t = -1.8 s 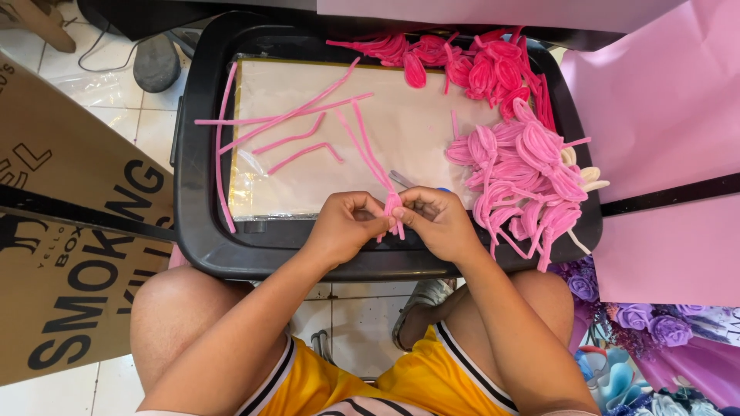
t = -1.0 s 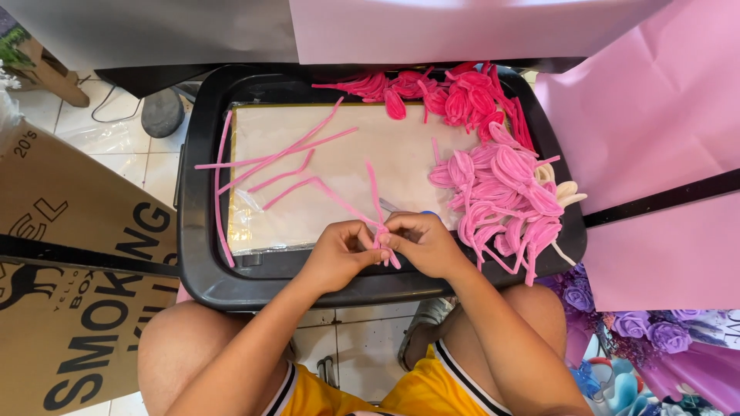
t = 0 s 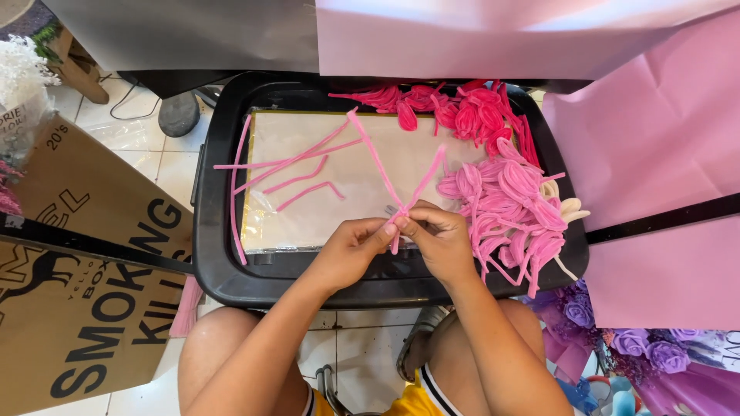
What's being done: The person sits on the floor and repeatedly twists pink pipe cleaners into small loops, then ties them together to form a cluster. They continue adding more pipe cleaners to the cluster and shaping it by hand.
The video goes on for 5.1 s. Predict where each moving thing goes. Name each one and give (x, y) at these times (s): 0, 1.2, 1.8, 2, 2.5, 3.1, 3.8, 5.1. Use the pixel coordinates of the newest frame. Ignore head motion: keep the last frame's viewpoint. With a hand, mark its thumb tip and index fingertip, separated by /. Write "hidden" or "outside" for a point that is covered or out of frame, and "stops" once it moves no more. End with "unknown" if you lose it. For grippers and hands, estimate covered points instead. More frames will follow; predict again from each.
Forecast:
pink pipe cleaner bundle (petal): (399, 220) (409, 207) (414, 209) (416, 215) (403, 214) (389, 247) (390, 209) (381, 210)
left hand: (401, 226)/(411, 231) (411, 223)/(418, 233) (409, 219)/(426, 234) (410, 228)/(431, 238) (407, 218)/(404, 245) (381, 248)/(383, 255) (388, 205)/(384, 201) (360, 184)/(363, 179)
right hand: (394, 215)/(396, 225) (404, 200)/(404, 209) (414, 195)/(415, 210) (414, 214)/(414, 217) (399, 214)/(398, 215) (390, 250)/(388, 252) (388, 206)/(388, 209) (380, 212)/(380, 218)

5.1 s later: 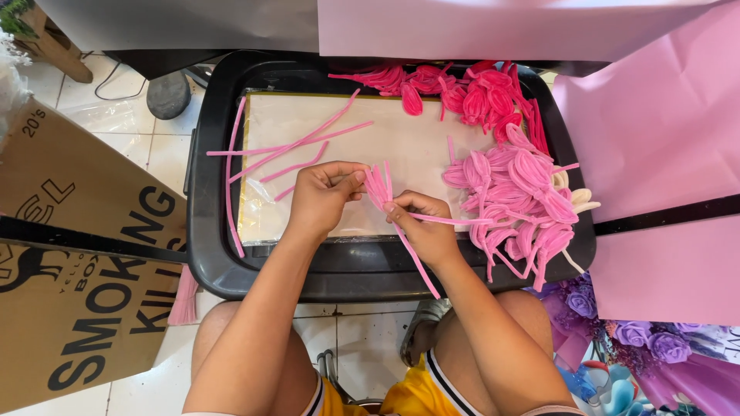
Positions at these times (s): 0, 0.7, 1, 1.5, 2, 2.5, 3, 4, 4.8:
pink pipe cleaner bundle (petal): (385, 202) (379, 201) (387, 194) (436, 173) (410, 189) (401, 195) (406, 200) stops
left hand: (363, 174)/(367, 169) (357, 172)/(353, 180) (352, 166)/(356, 176) (413, 205)/(420, 191) (400, 186)/(409, 186) (400, 192)/(402, 189) (406, 205)/(405, 201) (403, 198)/(401, 202) (405, 204)/(411, 210)
right hand: (384, 204)/(384, 211) (380, 205)/(380, 213) (387, 197)/(386, 205) (430, 174)/(428, 181) (412, 187)/(408, 189) (404, 204)/(409, 190) (406, 194)/(404, 202) (406, 187)/(412, 203) (406, 192)/(400, 195)

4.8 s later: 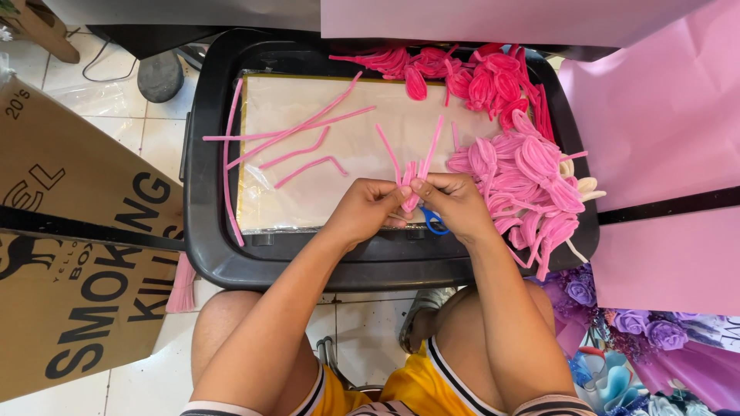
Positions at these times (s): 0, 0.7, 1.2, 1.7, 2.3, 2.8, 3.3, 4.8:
pink pipe cleaner bundle (petal): (412, 191) (406, 208) (402, 212) (398, 218) (394, 207) (407, 201) (404, 210) (391, 203)
left hand: (410, 191)/(416, 197) (410, 206)/(415, 207) (414, 210)/(417, 211) (406, 215)/(408, 225) (398, 196)/(408, 208) (406, 196)/(417, 205) (412, 201)/(421, 213) (403, 198)/(404, 215)
right hand: (411, 179)/(405, 182) (402, 195)/(403, 204) (396, 200)/(393, 202) (393, 205)/(390, 198) (391, 185)/(387, 186) (415, 187)/(414, 191) (404, 203)/(408, 203) (403, 192)/(403, 189)

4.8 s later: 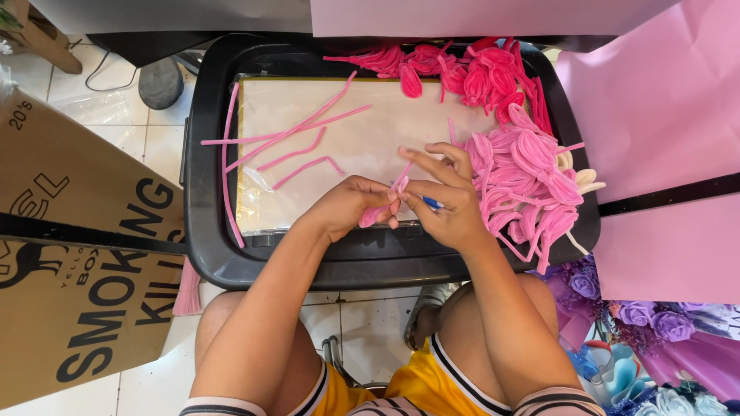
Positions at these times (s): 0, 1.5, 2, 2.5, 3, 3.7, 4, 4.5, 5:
pink pipe cleaner bundle (petal): (386, 201) (395, 224) (397, 219) (402, 212) (399, 203) (400, 204) (396, 205) (403, 215) (401, 215)
left hand: (399, 196)/(400, 212) (388, 223)/(387, 240) (389, 216)/(387, 236) (395, 215)/(390, 236) (399, 207)/(396, 226) (402, 208)/(400, 224) (401, 208)/(396, 225) (399, 217)/(394, 232) (401, 221)/(394, 237)
right hand: (398, 189)/(397, 187) (399, 226)/(398, 226) (399, 222)/(395, 207) (399, 213)/(402, 210) (401, 195)/(405, 188) (410, 203)/(411, 191) (406, 201)/(398, 196) (405, 216)/(402, 201) (402, 217)/(406, 213)

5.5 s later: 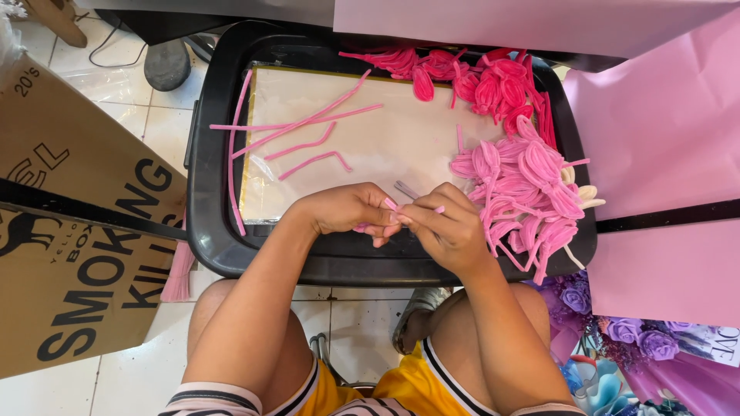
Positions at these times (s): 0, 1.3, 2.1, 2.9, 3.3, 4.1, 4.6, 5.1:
pink pipe cleaner bundle (petal): (392, 213) (401, 220) (403, 223) (404, 212) (403, 209) (404, 219) (397, 207) (394, 218)
left hand: (400, 223)/(388, 238) (398, 226)/(385, 238) (402, 228)/(388, 243) (393, 218)/(387, 236) (393, 212)/(388, 230) (398, 228)/(392, 246) (386, 210)/(397, 216) (387, 214)/(396, 215)
right hand: (398, 215)/(396, 211) (402, 224)/(402, 227) (412, 212)/(412, 231) (408, 211)/(405, 206) (406, 213)/(407, 200) (402, 225)/(405, 221) (402, 205)/(408, 215) (404, 230)/(398, 223)

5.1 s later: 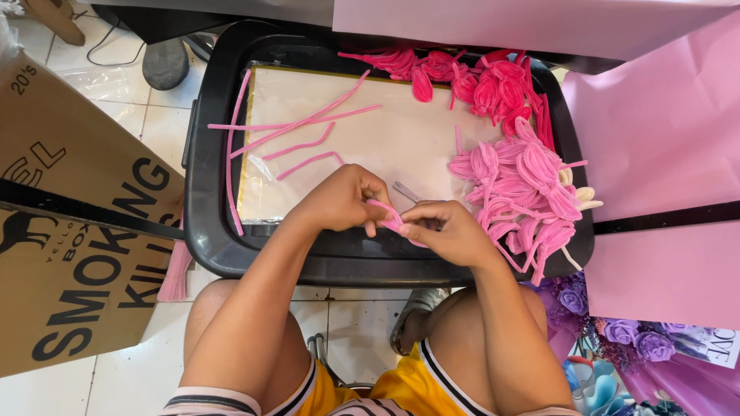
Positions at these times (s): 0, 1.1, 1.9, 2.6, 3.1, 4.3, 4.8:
pink pipe cleaner bundle (petal): (392, 220) (437, 182) (423, 188) (424, 197) (429, 190) (424, 201) (411, 210)
left hand: (385, 215)/(394, 217) (425, 197)/(423, 221) (407, 203)/(404, 221) (406, 212)/(403, 232) (416, 203)/(421, 227) (408, 226)/(394, 248) (408, 234)/(401, 251)
right hand: (401, 232)/(395, 225) (425, 182)/(416, 181) (425, 184)/(420, 171) (432, 189)/(448, 214) (421, 188)/(428, 208) (412, 209)/(419, 228) (419, 214)/(420, 232)

